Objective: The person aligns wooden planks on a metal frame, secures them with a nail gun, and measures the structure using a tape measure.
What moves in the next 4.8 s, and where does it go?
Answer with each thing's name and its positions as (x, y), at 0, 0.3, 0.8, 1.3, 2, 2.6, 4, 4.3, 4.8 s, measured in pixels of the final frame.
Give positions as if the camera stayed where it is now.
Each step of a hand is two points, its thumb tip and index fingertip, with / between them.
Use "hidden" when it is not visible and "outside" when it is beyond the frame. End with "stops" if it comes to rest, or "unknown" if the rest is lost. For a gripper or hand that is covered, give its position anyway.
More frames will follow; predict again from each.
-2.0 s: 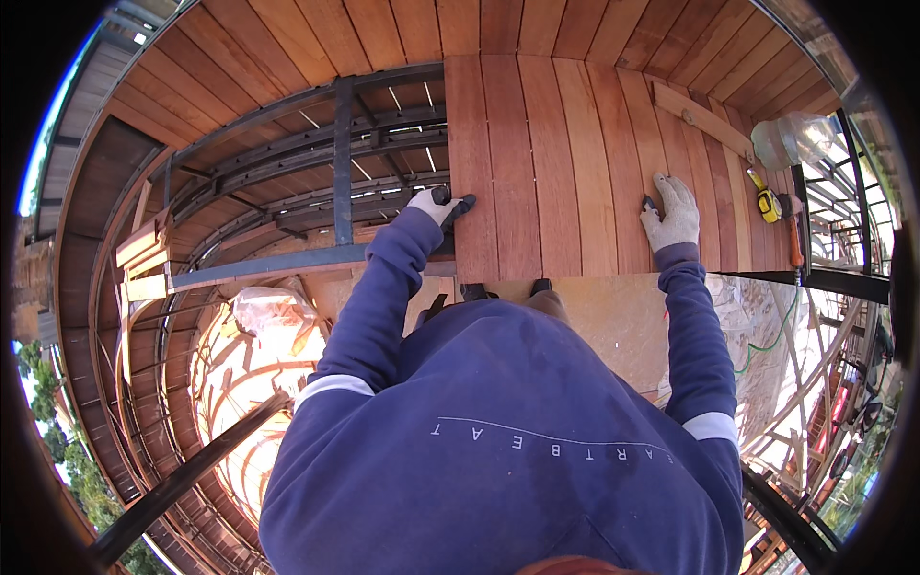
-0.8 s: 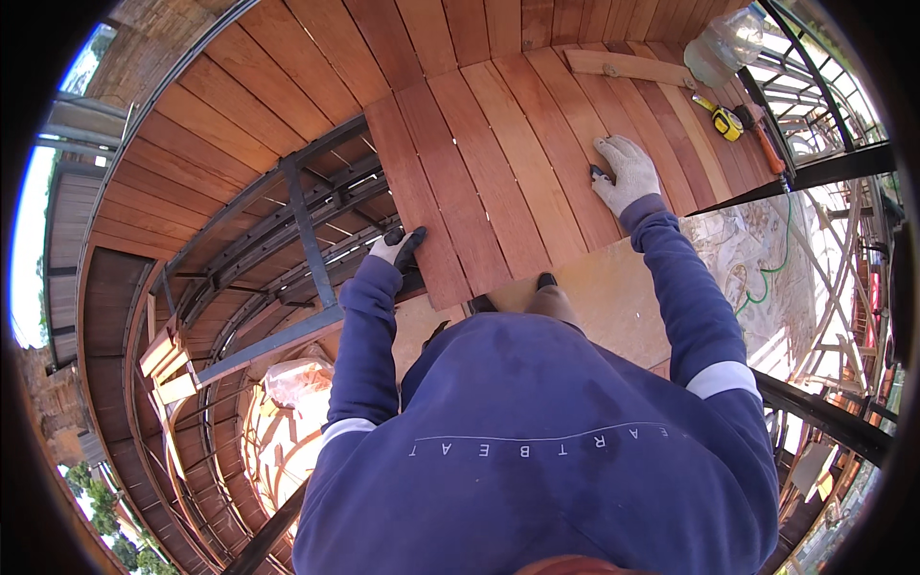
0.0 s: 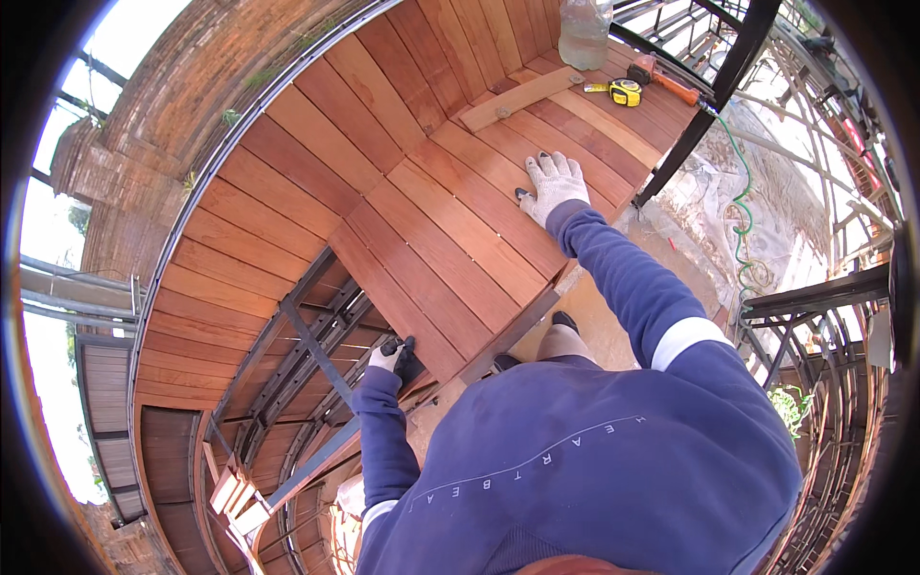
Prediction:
wooden spacer board with two metal tabs: (520, 96) (520, 96) (520, 96) (520, 96) (520, 96) (520, 96) (477, 131) (429, 238) (407, 266)
left hand: (413, 338)/(410, 351) (408, 340)/(407, 346) (417, 339)/(413, 347) (422, 337)/(420, 351) (424, 348)/(426, 354) (420, 353)/(416, 358) (427, 340)/(417, 338) (434, 333)/(390, 312) (438, 332)/(397, 304)
right hand: (522, 198)/(532, 162) (433, 330)/(413, 288) (547, 173)/(555, 139) (562, 161)/(569, 132) (563, 161)/(570, 134) (559, 167)/(569, 139) (476, 129)/(463, 118) (413, 222)/(397, 185) (394, 251)/(380, 210)

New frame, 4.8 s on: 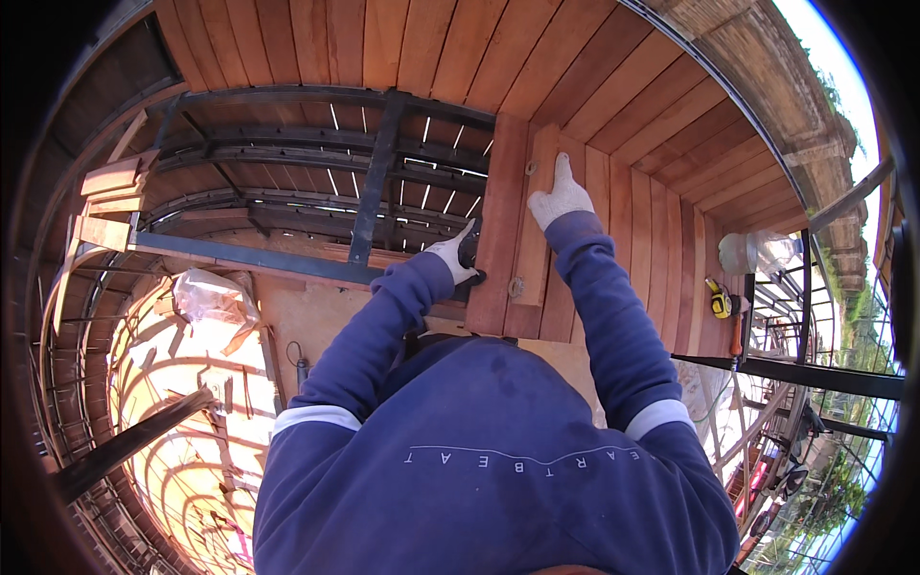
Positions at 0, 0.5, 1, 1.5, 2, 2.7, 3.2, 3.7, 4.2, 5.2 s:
wooden spacer board with two metal tabs: (536, 216) (537, 216) (536, 215) (533, 210) (525, 210) (533, 208) (574, 213) (563, 217) (596, 224) (589, 227)
left hand: (477, 275)/(470, 216) (484, 278)/(473, 219) (480, 277)/(474, 216) (481, 276)/(472, 215) (485, 254)/(463, 199) (487, 244)/(456, 185) (495, 248)/(463, 186) (501, 250)/(463, 186) (487, 246)/(457, 188) (487, 242)/(457, 185)
right hand: (543, 195)/(567, 158) (540, 194)/(565, 155) (537, 193)/(562, 155) (530, 197)/(557, 160) (520, 241)/(543, 211) (530, 252)/(551, 230) (567, 265)/(596, 222) (559, 261)/(585, 221) (589, 272)/(617, 236) (589, 265)/(611, 233)

